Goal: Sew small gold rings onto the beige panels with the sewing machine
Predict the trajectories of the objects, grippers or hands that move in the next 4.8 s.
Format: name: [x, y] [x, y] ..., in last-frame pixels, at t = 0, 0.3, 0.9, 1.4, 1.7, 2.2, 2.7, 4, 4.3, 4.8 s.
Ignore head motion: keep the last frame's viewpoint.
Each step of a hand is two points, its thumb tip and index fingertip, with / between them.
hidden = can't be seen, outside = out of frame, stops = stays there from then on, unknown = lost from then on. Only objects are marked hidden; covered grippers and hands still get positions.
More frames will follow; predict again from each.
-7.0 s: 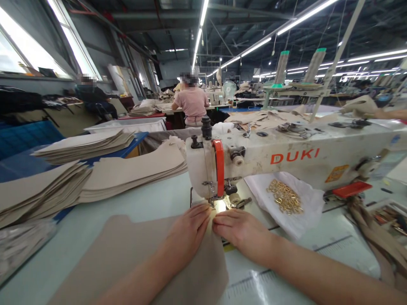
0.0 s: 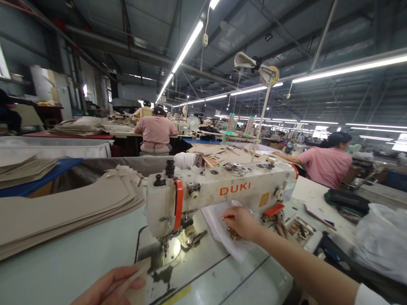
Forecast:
small gold ring: [222, 219] [205, 246] [149, 287] [148, 283] [146, 285] [140, 294] [141, 301] outside outside outside
short beige fabric strip: hidden hidden [137, 296] [136, 292] [136, 293] [134, 302] [131, 304] outside outside outside
right hand: [222, 220]/[221, 221] [202, 244]/[199, 249] [148, 286]/[146, 285] [147, 285]/[142, 284] [145, 286]/[141, 287] [147, 304]/outside [137, 303]/outside outside outside outside

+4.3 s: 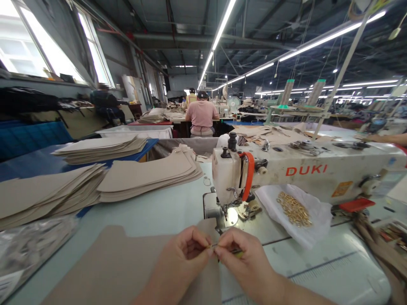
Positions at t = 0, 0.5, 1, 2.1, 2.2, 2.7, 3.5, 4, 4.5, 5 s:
beige fabric panel: [135, 269] [135, 269] [135, 269] [135, 269] [135, 269] [135, 269] [135, 269] [133, 281] stops
small gold ring: [214, 247] [216, 246] [218, 251] [216, 235] [216, 234] [219, 234] hidden hidden hidden hidden
short beige fabric strip: [211, 248] [212, 247] [214, 251] [213, 235] [214, 234] [216, 233] [217, 236] hidden hidden hidden
left hand: [214, 251]/[204, 252] [208, 252]/[204, 255] [208, 254]/[207, 253] [211, 241]/[215, 250] [212, 240]/[216, 250] [211, 241]/[216, 249] [212, 240]/[216, 249] [214, 240]/[216, 249] [220, 239]/[218, 245] [220, 239]/[218, 245]
right hand: [218, 251]/[221, 258] [219, 250]/[217, 258] [225, 256]/[226, 262] [214, 239]/[218, 243] [214, 240]/[218, 243] [224, 241]/[221, 247] [233, 265]/[232, 266] [218, 274]/[221, 273] [218, 278]/[220, 277] [219, 278]/[220, 278]

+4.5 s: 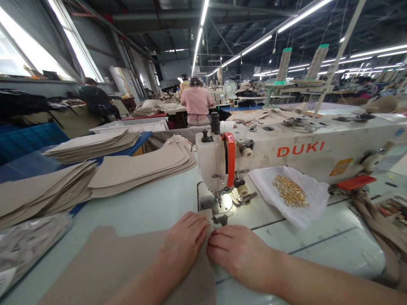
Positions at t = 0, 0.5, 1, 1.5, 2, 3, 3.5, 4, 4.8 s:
beige fabric panel: [127, 268] [128, 269] [128, 269] [126, 270] [144, 257] [156, 233] [152, 244] [157, 231] [155, 239]
left hand: [210, 226]/[210, 232] [211, 226]/[211, 231] [207, 225]/[211, 233] [203, 231]/[211, 231] [217, 218]/[222, 221] [217, 204]/[222, 205] [213, 214]/[219, 206] [214, 214]/[219, 205] [214, 211]/[220, 202]
right hand: [211, 262]/[213, 261] [212, 261]/[213, 262] [212, 251]/[209, 246] [212, 248]/[210, 243] [222, 233]/[222, 231] [224, 220]/[221, 217] [224, 233]/[225, 231] [222, 229]/[225, 228] [224, 228]/[224, 225]

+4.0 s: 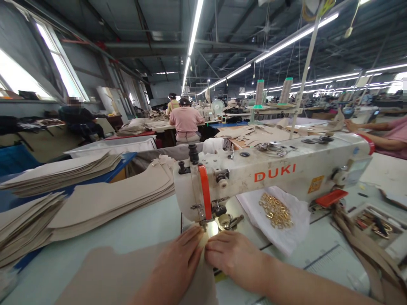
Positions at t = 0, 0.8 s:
beige fabric panel: [130, 280] [127, 291]

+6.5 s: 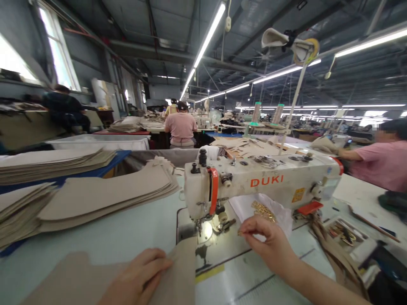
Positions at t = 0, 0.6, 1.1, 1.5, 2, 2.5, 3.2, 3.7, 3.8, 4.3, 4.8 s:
small gold ring: [240, 233] [184, 259] [185, 261] [182, 263] [180, 266] [177, 271] [174, 282] [176, 273] [176, 272] [179, 271] [180, 268]
short beige fabric strip: hidden [176, 263] [177, 263] [178, 265] [173, 267] [169, 275] [171, 285] [172, 276] [172, 274] [175, 273] [175, 270]
right hand: [246, 235]/[242, 237] [188, 263]/[181, 258] [190, 263]/[180, 263] [190, 263]/[177, 267] [176, 267]/[185, 263] [175, 274]/[185, 269] [171, 302]/[177, 287] [180, 275]/[182, 287] [181, 273]/[184, 284] [181, 276]/[182, 276] [183, 273]/[177, 279]

